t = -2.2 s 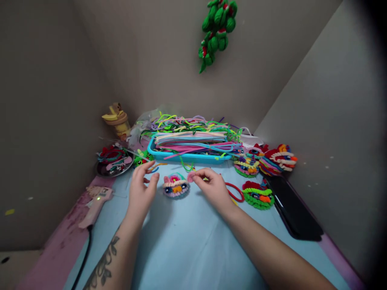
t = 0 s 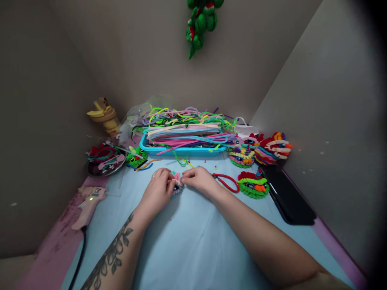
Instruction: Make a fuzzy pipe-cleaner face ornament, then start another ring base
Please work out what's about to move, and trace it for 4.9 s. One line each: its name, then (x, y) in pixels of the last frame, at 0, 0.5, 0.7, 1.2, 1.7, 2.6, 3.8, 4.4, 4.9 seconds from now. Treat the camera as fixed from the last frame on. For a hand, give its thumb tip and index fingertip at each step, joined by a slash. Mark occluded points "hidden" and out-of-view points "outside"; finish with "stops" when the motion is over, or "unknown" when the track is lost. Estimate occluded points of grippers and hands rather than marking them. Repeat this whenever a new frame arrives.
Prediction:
pastel pipe-cleaner face ornament: (178, 185) (176, 184) (176, 185) (176, 185) (173, 186) (168, 186) stops
left hand: (174, 180)/(174, 181) (175, 181)/(175, 182) (175, 181)/(175, 181) (175, 180)/(174, 181) (169, 178)/(172, 174) (156, 175)/(162, 170) (162, 192)/(159, 169) (153, 193)/(157, 171) (148, 174)/(151, 175)
right hand: (182, 181)/(185, 185) (187, 176)/(174, 172) (188, 177)/(175, 174) (188, 177)/(175, 174) (182, 183)/(181, 183) (183, 183)/(179, 183) (181, 187)/(177, 180) (184, 188)/(180, 176) (185, 169)/(182, 173)

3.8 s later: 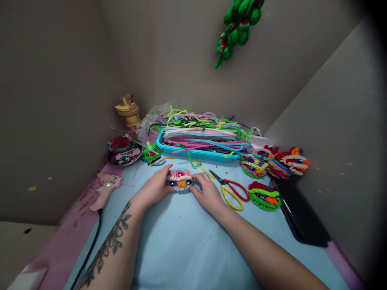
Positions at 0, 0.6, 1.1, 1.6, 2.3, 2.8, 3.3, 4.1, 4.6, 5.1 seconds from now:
long pink pipe cleaner: hidden hidden (187, 147) (186, 149) (187, 168) (191, 151) (185, 145) (159, 156) (175, 139) (134, 143)
left hand: (173, 188)/(173, 166) (165, 188)/(170, 168) (163, 170)/(165, 171) (155, 166)/(161, 160) (163, 169)/(167, 169) (166, 168)/(166, 163) (166, 170)/(167, 165) (131, 158)/(135, 158) (155, 161)/(159, 163) (177, 170)/(177, 169)
right hand: (192, 187)/(189, 179) (195, 188)/(192, 176) (199, 170)/(196, 173) (195, 147)/(192, 148) (199, 163)/(191, 163) (196, 151)/(193, 151) (191, 147)/(190, 149) (185, 157)/(183, 158) (188, 168)/(185, 170) (184, 173)/(181, 176)

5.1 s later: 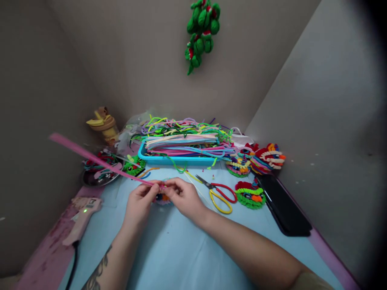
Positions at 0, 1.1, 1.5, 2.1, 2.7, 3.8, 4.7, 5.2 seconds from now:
long pink pipe cleaner: (106, 164) (132, 154) (133, 147) (201, 154) (195, 156) (206, 163) (196, 156) (181, 150)
left hand: (159, 185)/(160, 183) (158, 186)/(156, 172) (159, 188)/(157, 173) (169, 195)/(172, 179) (167, 194)/(172, 183) (168, 194)/(172, 190) (166, 192)/(168, 192) (170, 195)/(168, 197)
right hand: (166, 187)/(165, 191) (168, 198)/(160, 199) (168, 197)/(160, 198) (172, 187)/(169, 189) (170, 186)/(170, 191) (172, 186)/(170, 189) (179, 185)/(173, 184) (167, 186)/(167, 188)

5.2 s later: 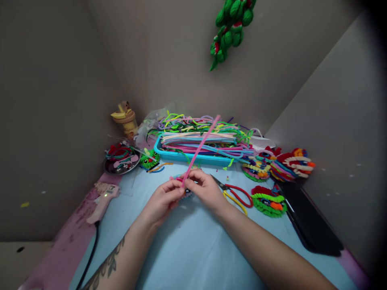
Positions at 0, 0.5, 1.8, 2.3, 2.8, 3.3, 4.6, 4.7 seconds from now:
long pink pipe cleaner: (201, 146) (200, 148) (182, 183) (197, 147) (197, 141) (196, 144) (188, 185) (195, 185)
left hand: (186, 189)/(183, 191) (188, 189)/(187, 195) (180, 183)/(179, 187) (194, 146)/(193, 150) (197, 139)/(198, 142) (200, 140)/(198, 143) (217, 156)/(208, 153) (216, 159)/(207, 154)
right hand: (184, 180)/(183, 182) (184, 181)/(185, 188) (188, 183)/(181, 183) (206, 156)/(194, 148) (204, 152)/(195, 142) (202, 154)/(194, 145) (212, 155)/(209, 154) (213, 155)/(211, 156)

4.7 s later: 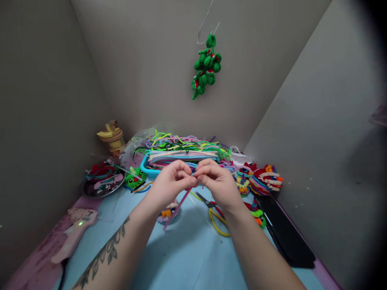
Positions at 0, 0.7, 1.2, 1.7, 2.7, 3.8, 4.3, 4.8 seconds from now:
long pink pipe cleaner: (178, 206) (199, 176) (199, 171) (199, 173) (204, 178) (204, 174) (204, 170) (207, 172)
left hand: (198, 179)/(190, 175) (203, 183)/(204, 180) (200, 178)/(200, 182) (201, 180)/(203, 178) (203, 183)/(202, 186) (199, 179)/(195, 178) (193, 174)/(195, 172) (200, 177)/(205, 175)
right hand: (195, 176)/(194, 177) (203, 168)/(202, 174) (202, 168)/(199, 168) (203, 168)/(202, 173) (208, 170)/(208, 176) (202, 174)/(203, 180) (205, 168)/(206, 172) (205, 174)/(207, 175)

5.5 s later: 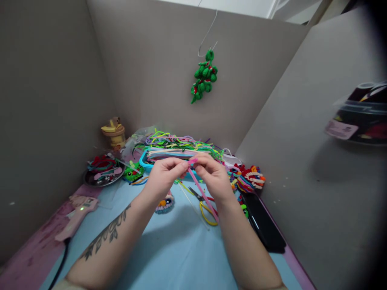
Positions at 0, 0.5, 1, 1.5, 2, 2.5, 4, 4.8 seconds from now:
long pink pipe cleaner: (204, 194) (223, 200) (202, 135) (188, 152) (200, 144) (197, 147) (185, 209) (191, 142)

